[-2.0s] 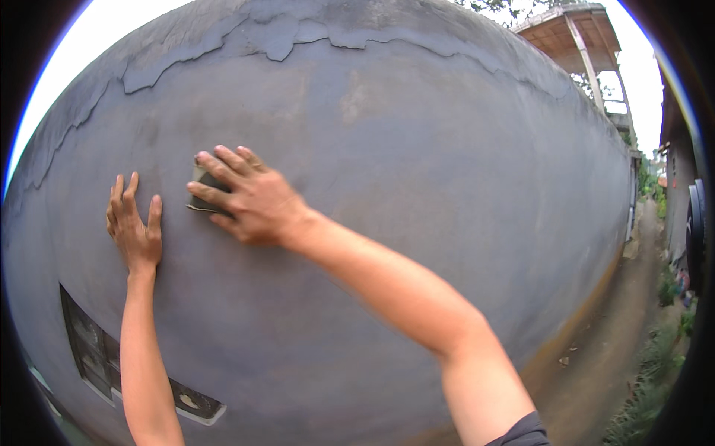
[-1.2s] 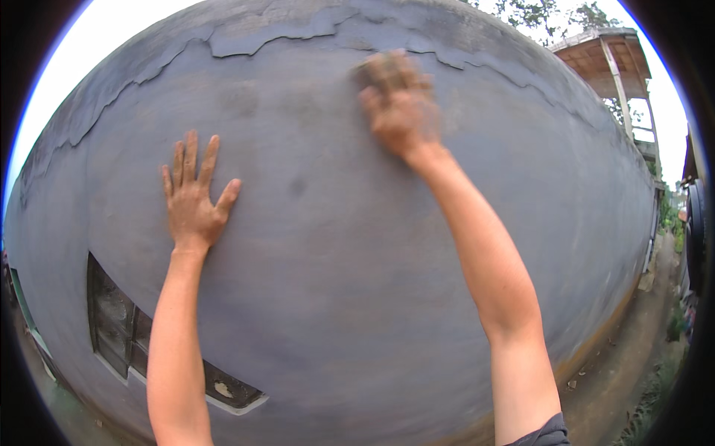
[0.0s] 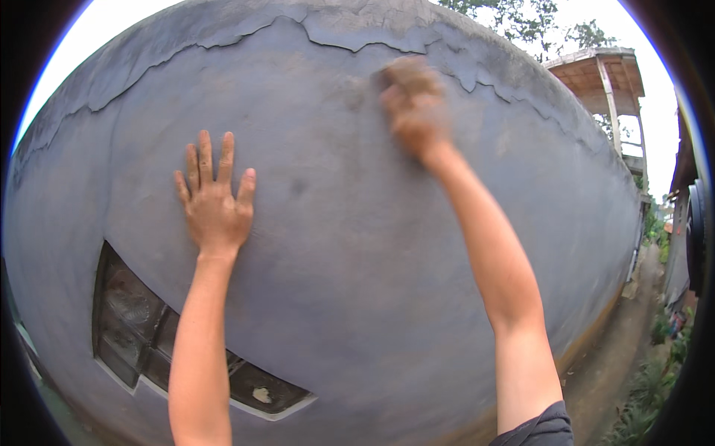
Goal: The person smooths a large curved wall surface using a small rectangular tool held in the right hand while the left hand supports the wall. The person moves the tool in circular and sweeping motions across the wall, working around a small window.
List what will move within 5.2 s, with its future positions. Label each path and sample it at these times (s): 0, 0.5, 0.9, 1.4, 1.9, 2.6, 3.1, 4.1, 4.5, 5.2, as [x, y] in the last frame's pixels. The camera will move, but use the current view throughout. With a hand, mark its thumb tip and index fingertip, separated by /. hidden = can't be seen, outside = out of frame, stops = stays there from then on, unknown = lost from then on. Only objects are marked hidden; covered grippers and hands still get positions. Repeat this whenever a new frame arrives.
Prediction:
folded sandpaper pad: [399, 78] [423, 74] [333, 100] [541, 180] [301, 124] [248, 100] [313, 118] [386, 284] [325, 399] outside
left hand: [249, 172]/[234, 136] [245, 174]/[224, 138] [241, 179]/[218, 141] [233, 172]/[198, 143] [208, 190]/[187, 149] [177, 185]/[157, 150] [148, 195]/[132, 165] [261, 334]/[243, 302] [260, 331]/[237, 302] outside/[337, 443]
right hand: [391, 100]/[395, 73] [408, 88]/[418, 64] [333, 126]/[335, 100] [531, 167]/[543, 163] [313, 135]/[311, 103] [239, 128]/[246, 97] [286, 147]/[293, 109] [369, 309]/[376, 282] [332, 400]/[316, 397] outside/[357, 443]

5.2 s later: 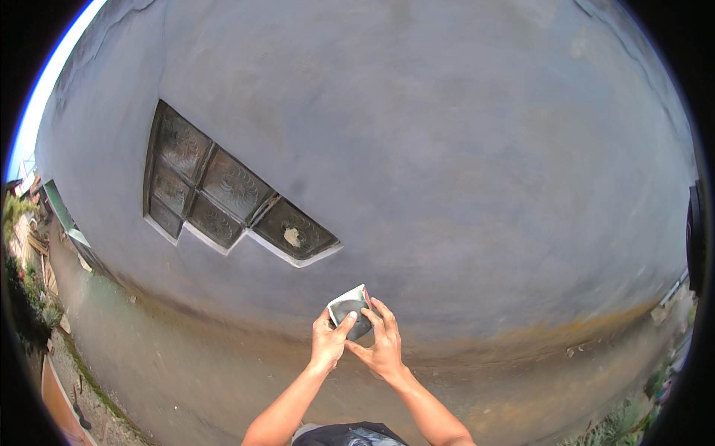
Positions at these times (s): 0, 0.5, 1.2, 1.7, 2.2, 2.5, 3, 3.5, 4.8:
folded sandpaper pad: [351, 311] [338, 287] [179, 94] [305, 124] outside [176, 46] outside outside outside
left hand: [353, 314]/[349, 304] [341, 306]/[336, 289] [232, 215]/[215, 191] [170, 140]/[157, 116] [165, 81]/[144, 70] [188, 64]/[168, 42] [177, 42]/[160, 25] [184, 32]/[165, 13] [151, 53]/[137, 36]
right hand: [346, 339]/[365, 308] [336, 309]/[340, 291] [188, 115]/[178, 97] [301, 147]/[297, 126] outside [202, 39]/[206, 32] outside outside [185, 8]/outside

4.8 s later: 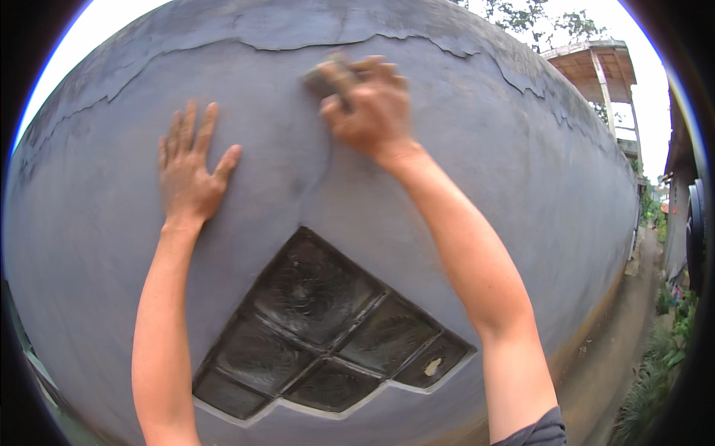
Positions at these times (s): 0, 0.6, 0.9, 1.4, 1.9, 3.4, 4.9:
folded sandpaper pad: [330, 78] [385, 45] [396, 42] [347, 57] [388, 56] [245, 70] [416, 99]
left hand: [235, 149]/[215, 106] [215, 160]/[190, 122] unknown
right hand: [332, 101]/[330, 69] [382, 60]/[387, 36] [393, 54]/[397, 30] [342, 75]/[354, 48] [367, 64]/[386, 47] [230, 83]/[244, 59] [399, 101]/[419, 93]

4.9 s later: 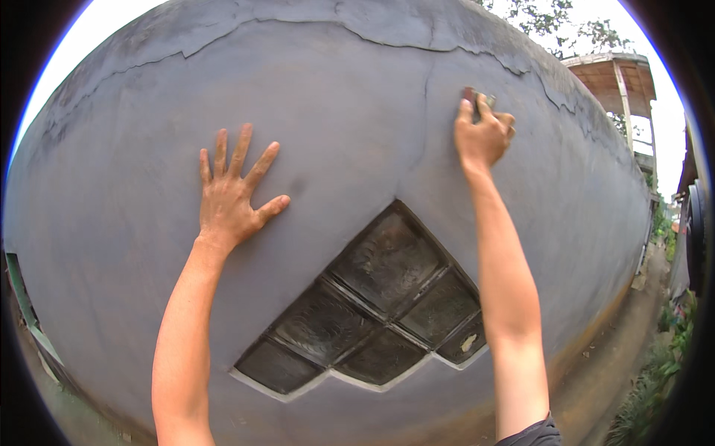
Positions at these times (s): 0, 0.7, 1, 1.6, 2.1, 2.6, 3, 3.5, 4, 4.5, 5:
folded sandpaper pad: [478, 105] [340, 51] [394, 44] [419, 47] [373, 30] [257, 91] [350, 58] [375, 124] [370, 169] [254, 243] [164, 126]
left hand: [289, 201]/[277, 146] [234, 160]/[221, 118] [238, 158]/[223, 116] [236, 156]/[221, 115] [239, 156]/[221, 114] [203, 154]/[198, 126] [204, 171]/[208, 143] [218, 193]/[202, 157] [246, 285]/[210, 249] [286, 246]/[260, 225] [181, 127]/[168, 111]
right hand: [465, 105]/[480, 100] [336, 54]/[354, 39] [381, 48]/[405, 41] [403, 47]/[427, 43] [363, 39]/[373, 20] [260, 110]/[254, 90] [343, 69]/[352, 52] [360, 149]/[366, 123] [358, 192]/[371, 169] [308, 273]/[286, 244] [339, 187]/[342, 151]

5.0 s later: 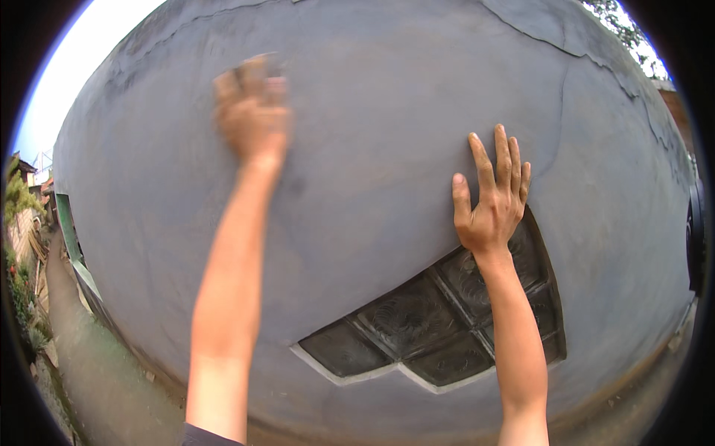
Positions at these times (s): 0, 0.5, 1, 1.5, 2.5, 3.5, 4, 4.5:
folded sandpaper pad: [256, 77] [448, 74] [535, 106] [451, 4] outside outside [540, 105] [529, 135]
left hand: [278, 81]/[261, 62] [457, 101]/[456, 69] [524, 113]/[535, 85] [472, 22]/outside [409, 6]/outside [446, 6]/outside [528, 120]/[535, 87] [517, 159]/[529, 124]
right hand: [461, 178]/[470, 140] [498, 152]/[515, 116] [556, 170]/[569, 141] [550, 174]/[563, 145] [564, 189]/[576, 160] [562, 201]/[576, 172] [565, 202]/[581, 175] [569, 205]/[581, 177]

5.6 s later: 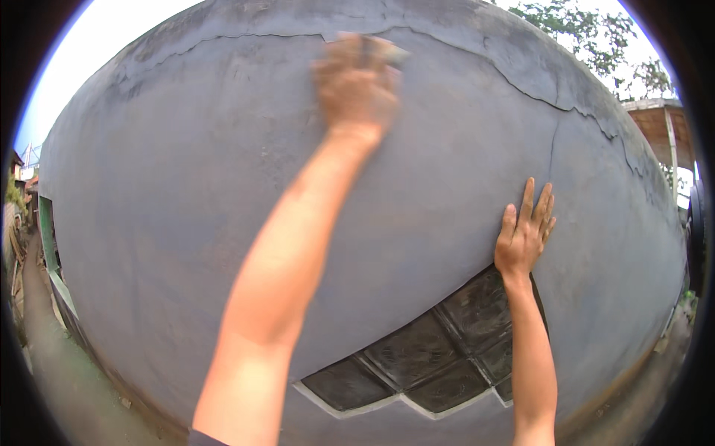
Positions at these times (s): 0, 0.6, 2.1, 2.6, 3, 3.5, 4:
folded sandpaper pad: [379, 55] [521, 146] [179, 160] [365, 142] [402, 157] [429, 161] hidden
left hand: [381, 65]/[371, 36] [512, 162]/[523, 132] [192, 159]/[168, 151] [367, 169]/[354, 129] [409, 188]/[396, 147] [460, 194]/[453, 156] [527, 242]/[540, 202]
right hand: [512, 206]/[531, 179] [511, 201]/[533, 175] [538, 213]/[550, 187] [545, 217]/[556, 190] [535, 219]/[551, 191] [559, 241]/[570, 215] [530, 236]/[540, 197]

